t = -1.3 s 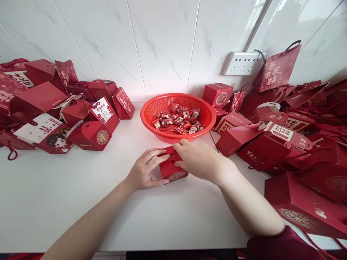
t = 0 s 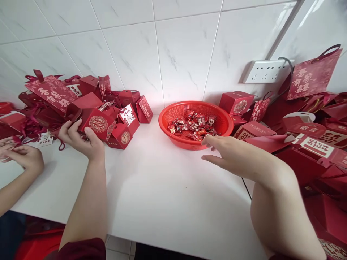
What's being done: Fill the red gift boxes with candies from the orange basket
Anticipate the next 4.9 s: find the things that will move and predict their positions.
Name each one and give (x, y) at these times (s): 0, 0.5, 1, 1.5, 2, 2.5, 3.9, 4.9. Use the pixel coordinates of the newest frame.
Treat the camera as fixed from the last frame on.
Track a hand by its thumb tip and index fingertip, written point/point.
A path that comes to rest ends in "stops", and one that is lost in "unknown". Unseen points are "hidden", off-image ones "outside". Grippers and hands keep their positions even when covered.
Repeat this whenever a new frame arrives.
red gift box with gold emblem: (94, 124) (106, 121) (111, 120) (109, 121) (108, 122) (112, 119) stops
red gift box with cord handles: (290, 159) (290, 159) (290, 159) (290, 159) (290, 159) (290, 159) (240, 173) (201, 173)
left hand: (87, 128)/(80, 121) (99, 122)/(95, 115) (112, 122)/(103, 115) (125, 133)/(90, 122) (119, 135)/(93, 131) (166, 159)/(172, 154) (178, 153)/(184, 150) (199, 176)/(194, 184)
right hand: (206, 155)/(208, 151) (209, 151)/(209, 148) (211, 151)/(208, 145) (217, 150)/(213, 143) (215, 146)/(212, 139) (287, 128)/(284, 128) (250, 159)/(232, 161) (208, 161)/(212, 161)

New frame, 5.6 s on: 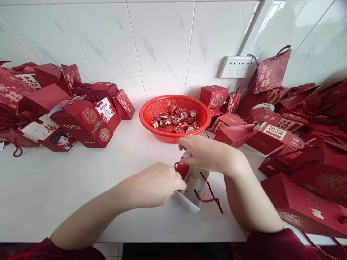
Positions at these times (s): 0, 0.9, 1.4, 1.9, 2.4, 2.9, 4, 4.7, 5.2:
red gift box with cord handles: (190, 183) (172, 173) (175, 173) (167, 170) (176, 161) (174, 164) stops
left hand: (169, 187)/(169, 198) (170, 179)/(164, 177) (174, 189)/(176, 172) unknown
right hand: (184, 159)/(182, 154) (181, 156)/(182, 155) (169, 150)/(168, 149) (173, 156)/(170, 151) (188, 144)/(195, 152) (193, 148)/(199, 151) (186, 159)/(191, 168) (191, 157)/(192, 165) (191, 156)/(193, 166)

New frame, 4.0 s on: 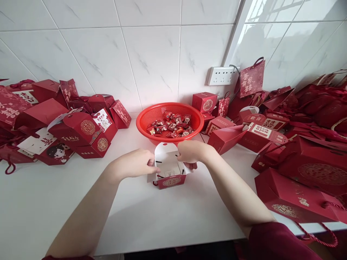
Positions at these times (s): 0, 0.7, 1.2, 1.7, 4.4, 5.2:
red gift box with cord handles: (170, 170) (170, 167) (171, 168) (168, 168) (171, 177) (173, 175)
left hand: (160, 169)/(146, 168) (155, 186)/(168, 167) (147, 170)/(151, 168) (143, 170)/(139, 170) (161, 163)/(143, 178) (155, 136)/(159, 150)
right hand: (184, 161)/(189, 170) (188, 159)/(190, 167) (188, 159)/(191, 167) (187, 159)/(188, 165) (161, 138)/(159, 132) (170, 144)/(171, 148)

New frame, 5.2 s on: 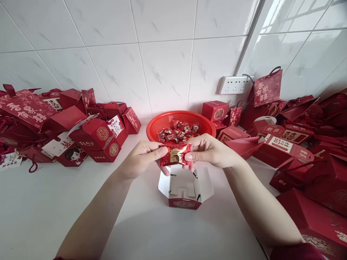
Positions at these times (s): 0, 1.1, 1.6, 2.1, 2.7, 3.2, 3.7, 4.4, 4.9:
red and gold wrapped candy: (176, 155) (178, 159) (187, 191) stops
orange wrapped candy: hidden hidden hidden hidden hidden (189, 145) (180, 153) (179, 150) (173, 147)
left hand: (169, 149)/(173, 163) (171, 162)/(163, 172) (178, 176)/(177, 161) (164, 155)/(167, 144) (171, 151)/(166, 149) (168, 145)/(168, 144) (185, 164)/(183, 166) (172, 149)/(175, 163) (167, 147)/(169, 161)
right hand: (185, 158)/(185, 162) (188, 158)/(198, 166) (201, 146)/(203, 149) (178, 152)/(178, 146) (187, 141)/(180, 138) (193, 150)/(190, 146) (182, 158)/(183, 159) (181, 160)/(181, 161) (180, 157)/(176, 145)

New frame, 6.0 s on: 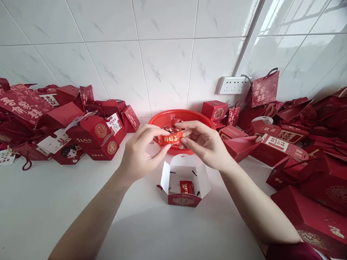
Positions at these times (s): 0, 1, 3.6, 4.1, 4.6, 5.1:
orange wrapped candy: (171, 139) (174, 143) hidden (179, 144) (200, 127) hidden
left hand: (169, 145)/(170, 136) (173, 148)/(173, 138) (160, 160)/(167, 143) (173, 151)/(172, 153) (166, 149)/(169, 144) (166, 153)/(167, 144)
right hand: (182, 142)/(176, 129) (177, 150)/(173, 139) unknown

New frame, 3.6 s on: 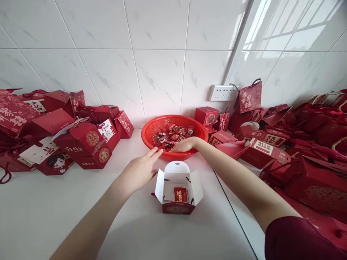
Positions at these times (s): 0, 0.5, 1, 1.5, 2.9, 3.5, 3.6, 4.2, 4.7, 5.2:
orange wrapped candy: hidden (173, 152) (194, 134) hidden hidden hidden hidden hidden hidden hidden
red polka-dot wrapped candy: hidden hidden hidden hidden (172, 143) (170, 144) (170, 145) (174, 160) (173, 150) (170, 153)
left hand: (155, 168)/(162, 150) (168, 159)/(167, 160) (161, 157)/(164, 151) (161, 160)/(162, 151) (166, 147)/(167, 149) (159, 144)/(160, 154) (159, 144)/(160, 154) (168, 154)/(167, 157) (167, 152)/(167, 153) (160, 148)/(161, 153)

